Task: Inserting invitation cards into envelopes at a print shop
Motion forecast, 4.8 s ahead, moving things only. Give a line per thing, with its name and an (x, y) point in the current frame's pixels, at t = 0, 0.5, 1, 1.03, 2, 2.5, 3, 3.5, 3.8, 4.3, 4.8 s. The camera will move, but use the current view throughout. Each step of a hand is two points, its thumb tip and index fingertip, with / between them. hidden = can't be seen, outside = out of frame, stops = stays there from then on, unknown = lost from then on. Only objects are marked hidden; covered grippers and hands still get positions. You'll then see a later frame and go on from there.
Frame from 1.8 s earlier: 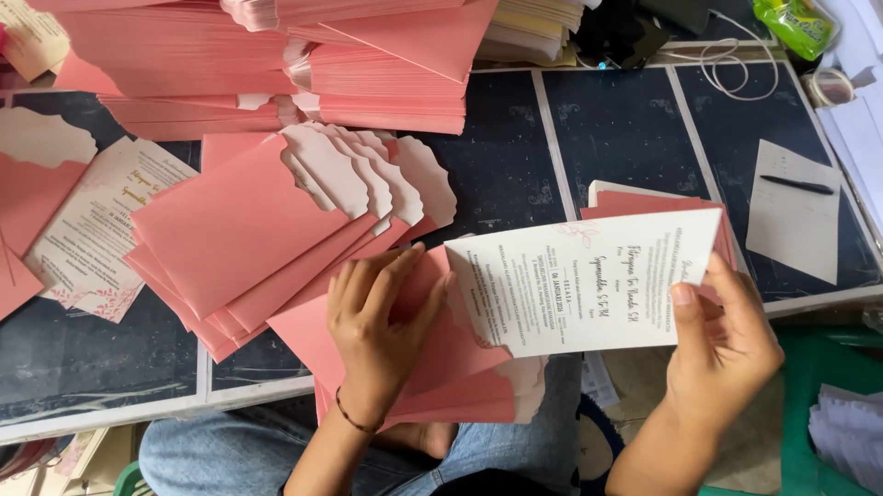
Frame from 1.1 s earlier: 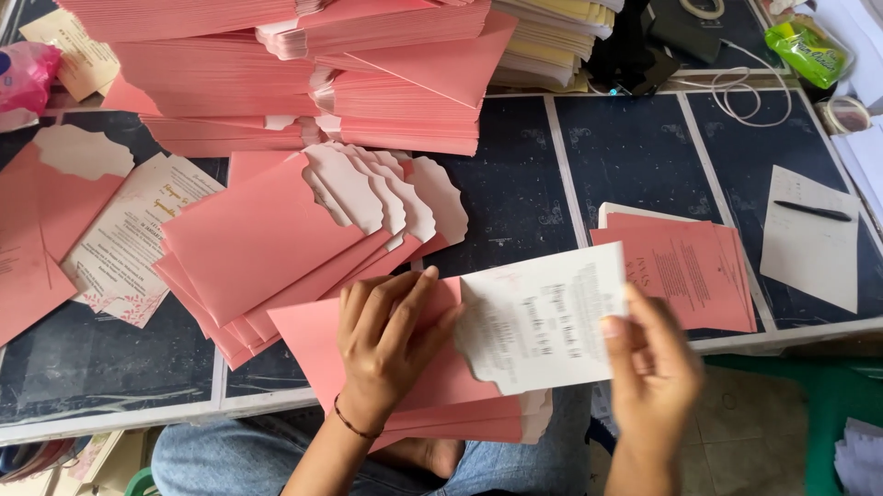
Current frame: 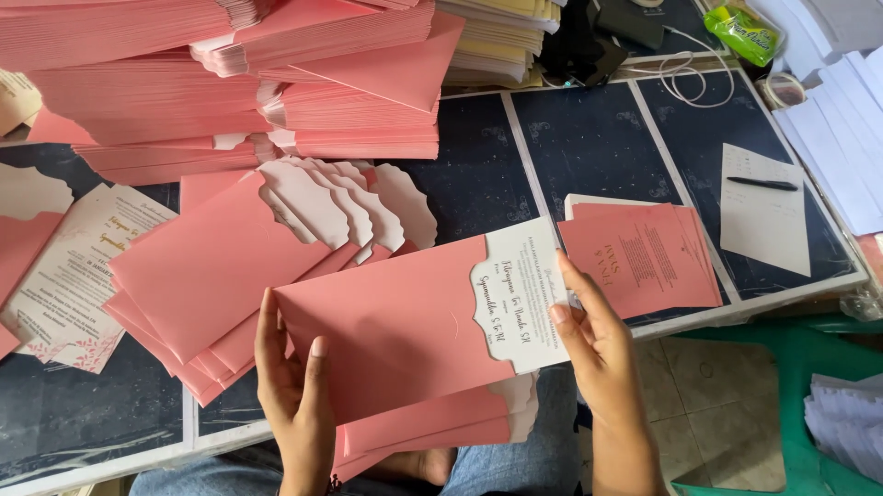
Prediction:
printed invitation card: (521, 296) (496, 301) (473, 305) (471, 308) hidden hidden hidden hidden hidden hidden hidden
pink envelope: (400, 331) (412, 324) (397, 333) (397, 333) (232, 271) stops
printed invitation card: (639, 259) (639, 259) (639, 259) (639, 259) (639, 259) (656, 256) (682, 241) (543, 274) (521, 302) (466, 344) (508, 312)
pink envelope: (435, 420) (435, 420) (435, 420) (435, 420) (435, 420) (434, 356) (403, 336) (383, 350) (336, 362) (347, 384) (393, 334)
left hand: (323, 347)/(272, 297) (361, 348)/(297, 302) (324, 363)/(279, 304) (320, 361)/(272, 302) (480, 362)/(433, 291) (451, 327)/(439, 297) (443, 297)/(408, 276) (413, 306)/(395, 261) (390, 305)/(358, 263) (412, 317)/(388, 278) (335, 346)/(277, 297)
right hand: (556, 315)/(563, 259) (482, 346)/(491, 269) (481, 347)/(472, 281) (485, 342)/(471, 282) (575, 268)/(612, 242) (605, 279)/(613, 254) (757, 290)/(765, 261) (606, 284)/(658, 221) (606, 302)/(650, 237) (518, 344)/(543, 278) (531, 329)/(564, 263)

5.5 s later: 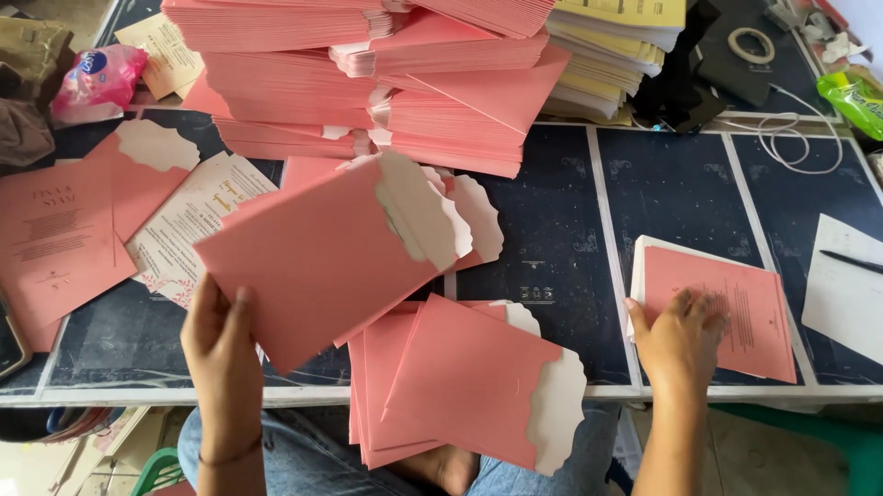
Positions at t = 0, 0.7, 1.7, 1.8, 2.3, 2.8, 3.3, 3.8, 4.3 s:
printed invitation card: (717, 313) (679, 302) (620, 322) (611, 322) (596, 331) (598, 323) (563, 297) hidden hidden
pink envelope: (480, 386) (467, 388) (422, 330) (417, 334) (427, 338) (479, 324) (487, 307) (320, 247) (320, 247)
pink envelope: hidden hidden (490, 405) (490, 405) (490, 405) (490, 405) (490, 405) (490, 405) (509, 364)
left hand: (249, 298)/(233, 261) (520, 391)/(492, 298) (487, 323)/(443, 255) (483, 323)/(440, 255) (497, 335)/(458, 265) (468, 323)/(400, 259) (398, 323)/(394, 284) (304, 263)/(230, 227) (541, 395)/(514, 312)
right hand: (635, 301)/(689, 292) (671, 367)/(660, 310) (667, 344)/(738, 286) (663, 344)/(728, 289) (648, 347)/(701, 287) (613, 339)/(661, 288) (560, 328)/(573, 277) (619, 291)/(684, 284) (630, 302)/(673, 290)

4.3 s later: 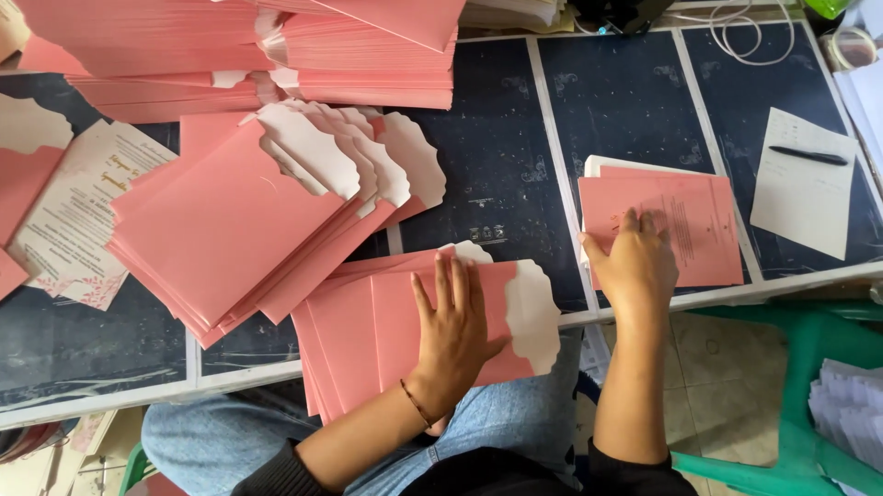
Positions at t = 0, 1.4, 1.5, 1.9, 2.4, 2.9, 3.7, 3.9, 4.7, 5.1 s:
printed invitation card: (658, 230) (639, 256) (619, 269) (560, 308) (463, 334) (551, 271) hidden hidden hidden hidden
pink envelope: (462, 328) (367, 327) (333, 339) (300, 367) (334, 355) (418, 271) (237, 221) (237, 217) (233, 223) (233, 223)
printed invitation card: hidden hidden hidden (669, 240) (669, 240) (669, 240) (669, 240) (669, 240) (609, 262) (670, 251)
pink envelope: hidden (372, 411) (372, 411) (372, 411) (372, 411) (372, 411) (372, 411) (372, 411) (438, 323) (483, 327)
left hand: (505, 346)/(468, 266) (446, 265)/(397, 233) (424, 263)/(374, 223) (405, 282)/(359, 234) (421, 289)/(381, 241) (319, 296)/(252, 243) (169, 290)/(152, 257) (181, 266)/(74, 231) (455, 290)/(423, 251) (475, 276)/(470, 260)
right hand: (590, 237)/(633, 218) (698, 274)/(813, 229) (685, 282)/(791, 232) (646, 299)/(719, 244) (487, 343)/(513, 274) (557, 289)/(587, 230) (587, 248)/(645, 226) (590, 250)/(640, 229) (734, 285)/(744, 246) (741, 287)/(849, 238)

